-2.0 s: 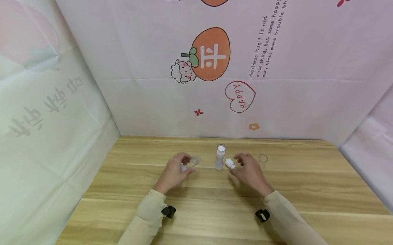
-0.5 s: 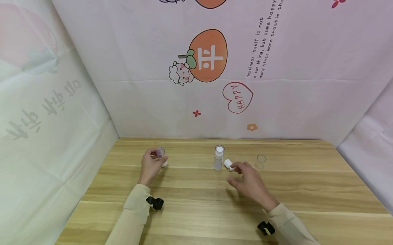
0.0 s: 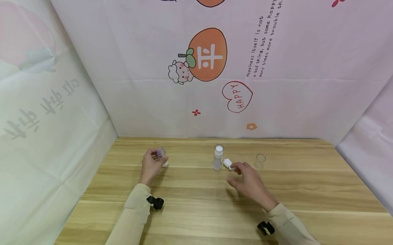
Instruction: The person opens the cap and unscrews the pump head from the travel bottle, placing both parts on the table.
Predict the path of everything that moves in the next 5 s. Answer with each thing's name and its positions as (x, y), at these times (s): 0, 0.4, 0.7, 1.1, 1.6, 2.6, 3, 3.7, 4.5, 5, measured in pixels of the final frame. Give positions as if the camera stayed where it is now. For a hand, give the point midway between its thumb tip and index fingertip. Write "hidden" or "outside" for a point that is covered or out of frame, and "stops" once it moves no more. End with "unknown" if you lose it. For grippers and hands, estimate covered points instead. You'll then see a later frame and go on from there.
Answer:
left hand: (167, 154) (167, 155) (167, 155) (167, 155) (166, 149) (191, 149) (203, 155) (218, 159) (223, 159) (223, 159)

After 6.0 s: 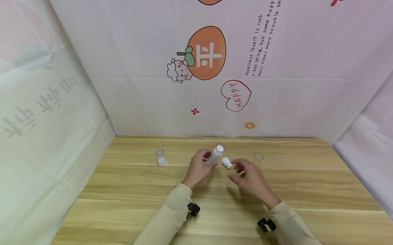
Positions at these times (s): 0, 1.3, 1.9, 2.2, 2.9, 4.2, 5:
clear travel bottle body: (211, 159) (209, 171) (208, 171) (209, 172) (209, 173) (206, 174) (204, 174)
white pump head: (218, 151) (221, 169) (221, 169) (222, 170) (221, 170) (219, 171) (217, 170)
clear plastic cap: (219, 150) (225, 169) (224, 169) (224, 169) (224, 170) (222, 170) (220, 170)
left hand: (219, 157) (217, 171) (217, 172) (217, 173) (217, 174) (216, 175) (214, 175)
right hand: (234, 170) (225, 169) (225, 171) stops

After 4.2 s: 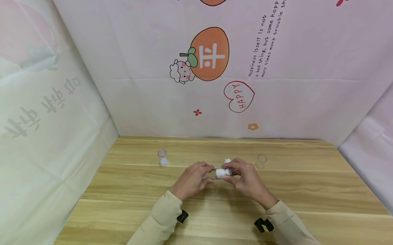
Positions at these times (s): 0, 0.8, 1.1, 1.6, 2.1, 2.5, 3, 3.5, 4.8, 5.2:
clear travel bottle body: (209, 176) (207, 176) (204, 175) (194, 173) (191, 170) stops
white pump head: (222, 173) (220, 172) (217, 171) (207, 167) (202, 163) (200, 160) (200, 160) (200, 160) (200, 160) (203, 161)
clear plastic cap: (225, 172) (223, 171) (225, 169) (230, 166) (224, 162) (218, 161) (215, 162) stops
left hand: (218, 176) (217, 177) (213, 177) (203, 174) (200, 171) stops
right hand: (226, 174) (225, 173) (227, 171) (228, 166) (222, 161) (219, 160) (216, 161) (215, 162) (214, 160) (219, 161)

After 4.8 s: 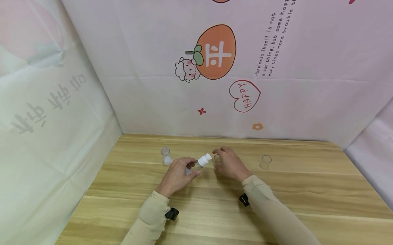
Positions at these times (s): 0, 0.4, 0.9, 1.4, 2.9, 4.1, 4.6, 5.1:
clear travel bottle body: (193, 168) (195, 168) (200, 170) (206, 171) (209, 175) stops
white pump head: (204, 160) (207, 160) (213, 164) (219, 168) (223, 173) stops
left hand: (202, 168) (204, 168) (209, 170) (214, 172) (218, 176) stops
right hand: (218, 159) (223, 161) (223, 165) (222, 166) (222, 174) (223, 171) (225, 176) (223, 176)

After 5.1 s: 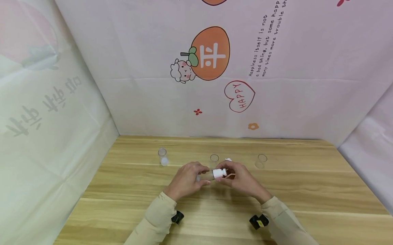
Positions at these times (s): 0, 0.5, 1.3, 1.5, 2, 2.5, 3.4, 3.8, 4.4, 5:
clear travel bottle body: (205, 176) (205, 176) (205, 176) (205, 176) (206, 175) (206, 176) (205, 176) (205, 176) (188, 172) (178, 170)
white pump head: (219, 174) (219, 173) (220, 172) (219, 171) (220, 173) (220, 173) (220, 172) (220, 172) (216, 171) (200, 171)
left hand: (214, 177) (213, 177) (214, 177) (214, 176) (214, 177) (214, 177) (214, 177) (212, 178) (195, 173) (185, 170)
right hand: (219, 176) (219, 175) (219, 171) (220, 171) (221, 175) (220, 175) (218, 173) (218, 173) (214, 172) (199, 171)

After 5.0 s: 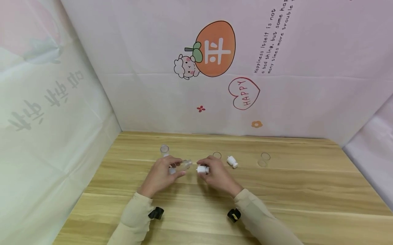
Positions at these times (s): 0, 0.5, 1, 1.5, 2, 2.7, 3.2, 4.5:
clear travel bottle body: (181, 167) (177, 167) (178, 167) (178, 167) (178, 167) (179, 167) (178, 166) (185, 154)
white pump head: (203, 169) (194, 166) (194, 161) (195, 159) (195, 159) (195, 159) (195, 159) (198, 162)
left hand: (188, 168) (185, 167) (186, 167) (185, 167) (186, 167) (186, 168) (185, 167) (190, 153)
right hand: (202, 169) (194, 166) (196, 162) (198, 160) (198, 159) (199, 159) (198, 158) (224, 164)

